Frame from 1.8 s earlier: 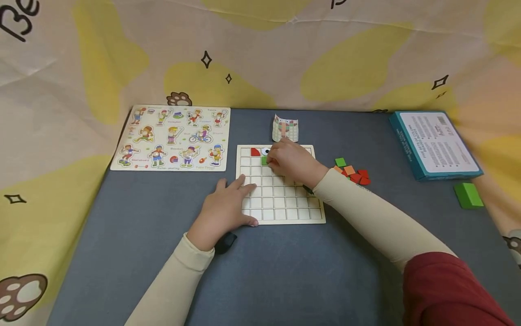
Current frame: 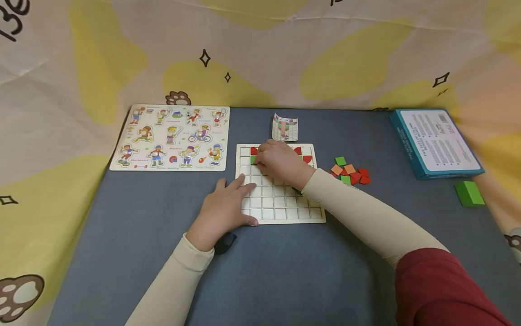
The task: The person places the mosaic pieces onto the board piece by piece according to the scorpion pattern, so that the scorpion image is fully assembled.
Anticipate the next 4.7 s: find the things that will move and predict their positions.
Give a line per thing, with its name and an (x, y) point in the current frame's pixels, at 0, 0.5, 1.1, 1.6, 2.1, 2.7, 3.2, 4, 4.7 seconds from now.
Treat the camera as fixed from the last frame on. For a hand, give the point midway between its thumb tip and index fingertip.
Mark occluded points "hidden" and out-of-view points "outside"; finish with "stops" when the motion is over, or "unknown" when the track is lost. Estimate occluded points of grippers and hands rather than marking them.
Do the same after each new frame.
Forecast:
green square tile: (340, 161) (341, 159) (342, 156) (343, 155) (315, 155) (286, 170) stops
green square tile: (345, 180) (345, 180) (345, 180) (345, 180) (345, 180) hidden hidden (341, 184) (280, 170)
right hand: (254, 165) (307, 158) (344, 161) (344, 160) (315, 160) (288, 174) (292, 171) (343, 190) (282, 174)

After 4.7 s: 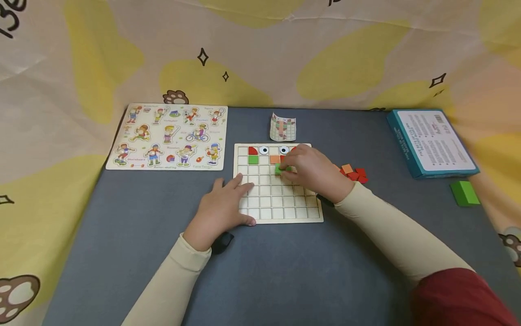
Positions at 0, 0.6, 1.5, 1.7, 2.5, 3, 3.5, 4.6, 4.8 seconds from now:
green square tile: (278, 169) (262, 170) stops
red quarter-circle tile: (361, 172) (361, 172) (361, 172) (361, 172) (361, 170) (359, 167) (357, 163) (265, 179) (265, 179)
right hand: (280, 173) (263, 172) (276, 167) (310, 164) (362, 175) (361, 172) (353, 168) (264, 185) (266, 184)

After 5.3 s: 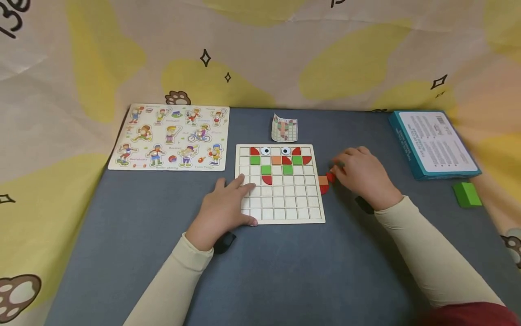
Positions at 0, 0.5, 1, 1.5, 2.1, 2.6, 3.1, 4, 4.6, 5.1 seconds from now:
orange square tile: (334, 167) (331, 164) (282, 167) (276, 170) stops
orange square tile: (349, 169) (349, 169) (349, 169) (349, 169) (349, 169) (347, 168) (348, 162) (276, 180) stops
right hand: (331, 167) (331, 168) (284, 170) (277, 173) (296, 170) (351, 171) (349, 167) (276, 185) (286, 176) (335, 179)

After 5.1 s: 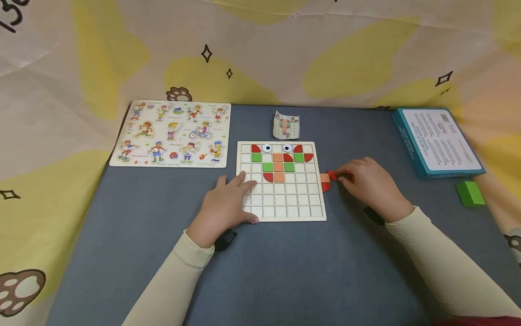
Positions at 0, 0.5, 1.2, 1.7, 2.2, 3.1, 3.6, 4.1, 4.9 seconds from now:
red quarter-circle tile: (332, 175) (332, 174) (259, 154) (246, 157) stops
orange square tile: (325, 177) (325, 177) (325, 177) (325, 177) (325, 177) (325, 177) (328, 172) (288, 187) (278, 187)
right hand: (337, 177) (333, 180) (257, 159) (243, 159) (245, 159) (329, 176) (330, 177) (288, 192) (279, 194)

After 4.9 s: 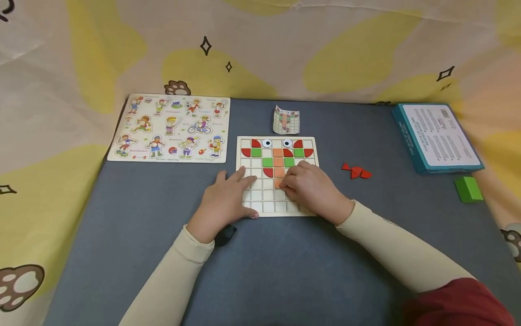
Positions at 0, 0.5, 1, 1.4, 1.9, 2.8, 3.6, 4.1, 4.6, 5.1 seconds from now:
red quarter-circle tile: (357, 170) (357, 170) (357, 170) (356, 170) (356, 169) (353, 163) (350, 158) (270, 153) stops
right hand: (279, 190) (279, 191) (283, 186) (339, 171) (359, 174) (351, 162) (345, 162) (269, 154) (268, 156) (274, 159)

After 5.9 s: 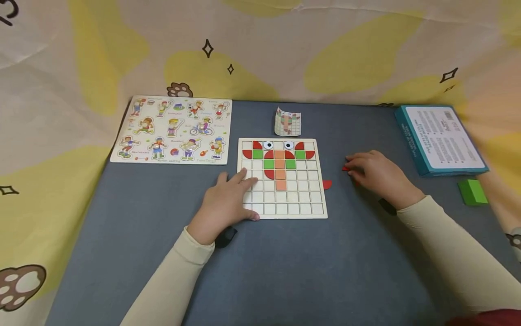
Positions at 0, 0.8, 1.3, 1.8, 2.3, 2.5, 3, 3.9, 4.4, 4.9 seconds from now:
small red triangle tile: (345, 168) (342, 171) (303, 190) (291, 199) stops
small red triangle tile: (357, 179) (357, 179) (357, 179) (357, 179) (357, 179) (356, 180) (351, 184) (291, 206) stops
right hand: (345, 172) (342, 174) (302, 193) (291, 201) (305, 191) (341, 183) (350, 188) (289, 214) (291, 209) (329, 187)

